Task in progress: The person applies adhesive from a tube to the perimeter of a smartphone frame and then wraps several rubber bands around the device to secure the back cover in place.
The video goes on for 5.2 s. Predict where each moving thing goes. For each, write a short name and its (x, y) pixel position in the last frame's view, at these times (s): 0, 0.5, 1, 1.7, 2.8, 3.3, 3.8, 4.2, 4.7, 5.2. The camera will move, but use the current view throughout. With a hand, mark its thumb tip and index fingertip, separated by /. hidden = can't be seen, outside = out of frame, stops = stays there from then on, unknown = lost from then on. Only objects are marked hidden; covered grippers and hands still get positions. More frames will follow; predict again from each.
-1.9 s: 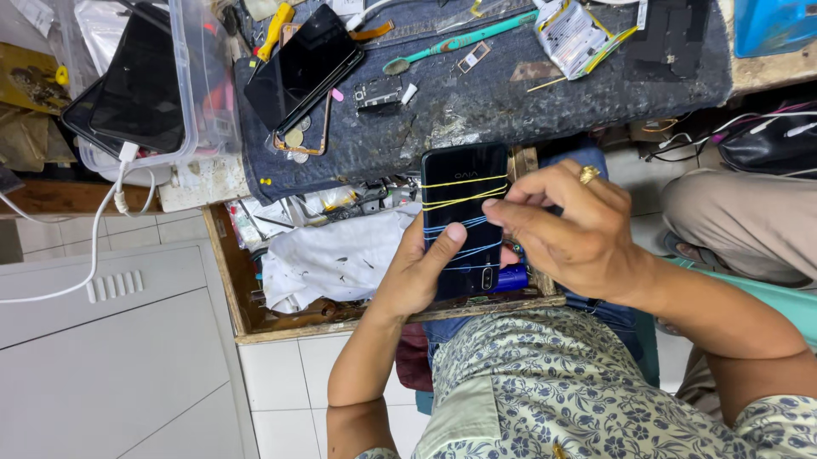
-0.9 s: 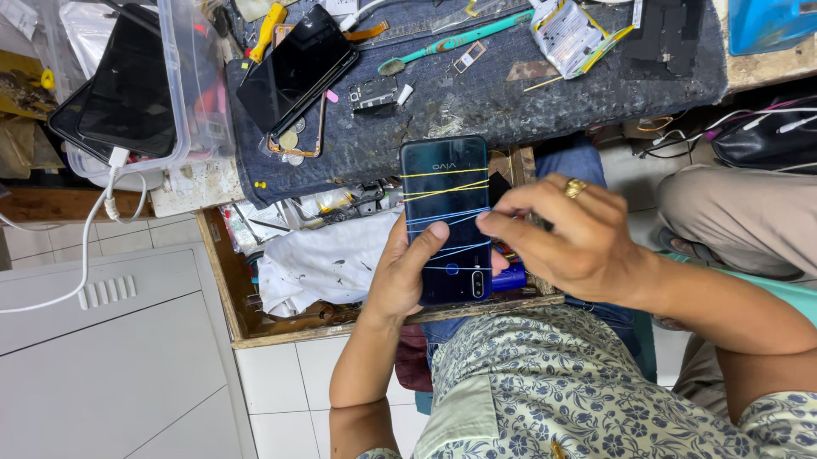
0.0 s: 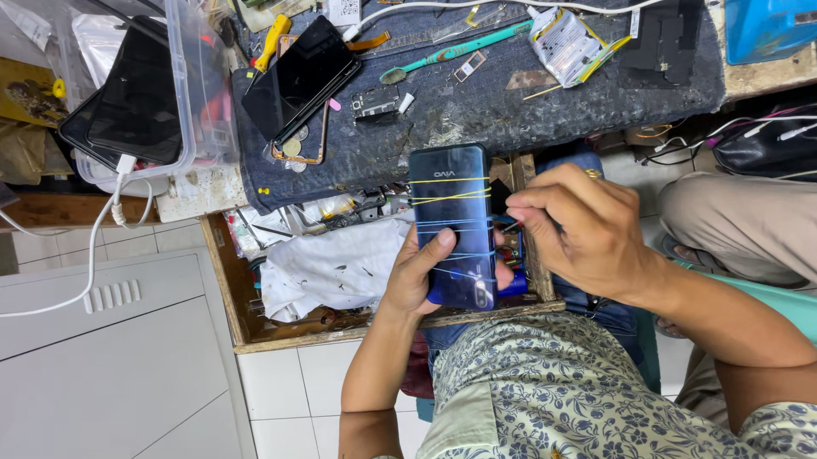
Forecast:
blue Vivo smartphone wrapped in rubber bands: (453, 227) (468, 227) (467, 236) (460, 231) (429, 224) (431, 243) (443, 237) (444, 232) (456, 238) (458, 235)
left hand: (449, 232)/(480, 213) (478, 241)/(474, 211) (460, 238)/(494, 215) (477, 240)/(463, 195) (448, 235)/(412, 191) (454, 254)/(405, 212) (451, 251)/(442, 220) (443, 231)/(426, 200) (458, 233)/(443, 208) (458, 225)/(456, 200)
right hand: (515, 210)/(519, 199) (508, 242)/(508, 216) (505, 207)/(516, 202) (502, 226)/(484, 203) (491, 276)/(487, 239) (483, 258)/(487, 240) (495, 257)/(496, 238) (499, 239)/(489, 227) (494, 238)/(484, 215) (491, 236)/(504, 225)

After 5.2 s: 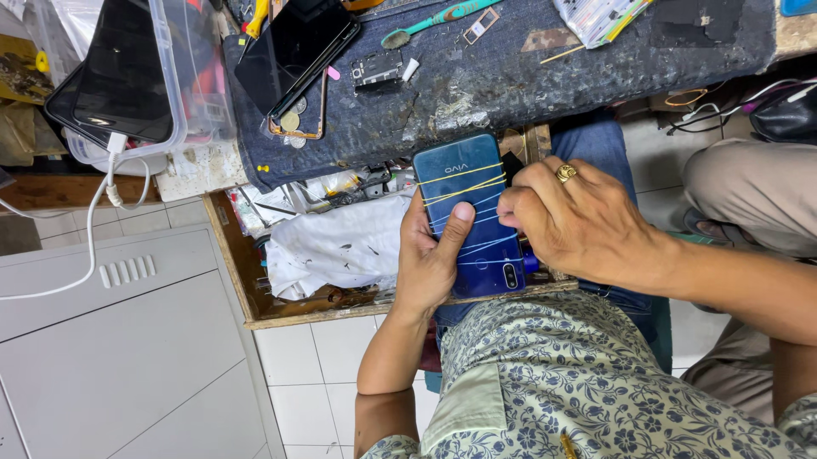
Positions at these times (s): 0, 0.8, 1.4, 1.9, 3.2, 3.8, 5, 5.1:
blue Vivo smartphone wrapped in rubber bands: (468, 215) (469, 202) (488, 209) (472, 205) (482, 213) (480, 218) (465, 209) (454, 198)
left hand: (469, 205)/(468, 177) (460, 216)/(429, 173) (461, 219)/(422, 180) (437, 213)/(415, 181) (452, 224)/(415, 198) (461, 233)/(419, 212) (454, 213)/(459, 175) (449, 194)/(463, 170)
right hand: (504, 217)/(518, 205) (506, 220)/(506, 192) (513, 209)/(519, 191) (523, 213)/(512, 178) (528, 213)/(515, 192) (518, 220)/(506, 193) (502, 216)/(500, 180) (526, 197)/(519, 179)

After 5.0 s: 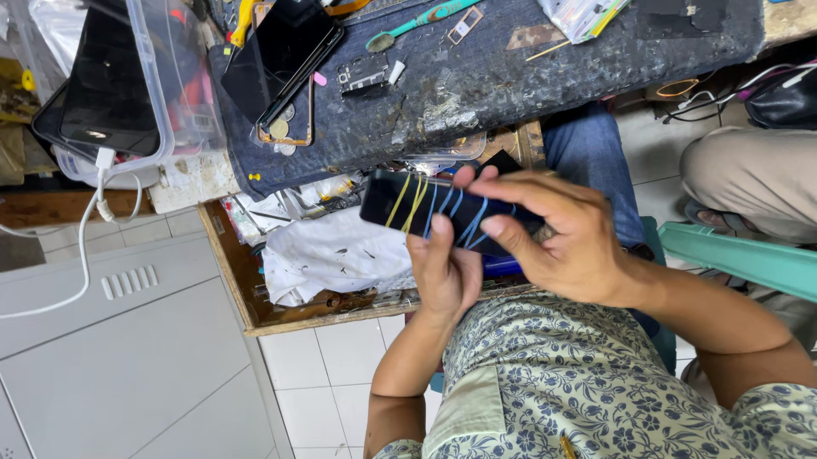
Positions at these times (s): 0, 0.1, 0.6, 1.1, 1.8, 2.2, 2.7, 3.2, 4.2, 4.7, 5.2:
blue Vivo smartphone wrapped in rubber bands: (451, 214) (440, 203) (452, 213) (451, 213) (448, 214) (440, 217) (433, 216) (434, 219) (439, 251) (442, 220) (435, 226)
left hand: (439, 219)/(443, 180) (434, 200)/(448, 174) (452, 209)/(458, 197) (449, 209)/(459, 192) (466, 232)/(468, 189) (462, 235)/(451, 192) (460, 231)/(443, 196) (461, 235)/(441, 196) (341, 286)/(430, 227) (433, 224)/(426, 183) (352, 200)/(460, 181)
right hand: (487, 220)/(483, 184) (510, 199)/(499, 183) (509, 240)/(489, 218) (511, 217)/(516, 211) (501, 220)/(500, 209) (485, 242)/(483, 229) (485, 243)/(481, 233) (483, 246)/(481, 237) (497, 245)/(498, 223) (493, 278)/(484, 235) (474, 283)/(457, 273)

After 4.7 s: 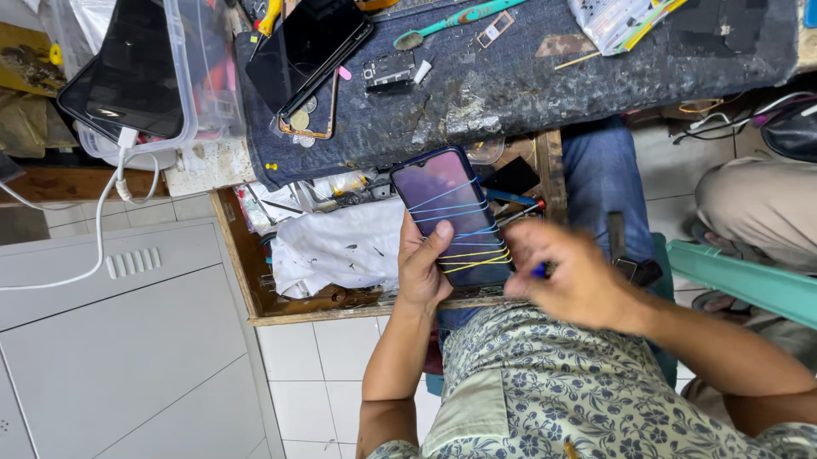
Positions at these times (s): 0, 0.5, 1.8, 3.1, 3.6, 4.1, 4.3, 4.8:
blue Vivo smartphone wrapped in rubber bands: (454, 222) (448, 227) (466, 212) (466, 213) (460, 212) (448, 202) (453, 201) (470, 214)
left hand: (446, 225)/(440, 184) (368, 196)/(478, 183) (392, 178)/(491, 168) (394, 177)/(491, 162) (387, 179)/(485, 166) (380, 177)/(481, 167) (398, 195)/(425, 141) (486, 265)/(436, 146)
right hand: (503, 282)/(496, 239) (483, 286)/(466, 276) (490, 289)/(476, 262) (488, 290)/(475, 261) (494, 293)/(486, 259) (477, 302)/(502, 195) (466, 281)/(497, 178) (500, 295)/(480, 207)

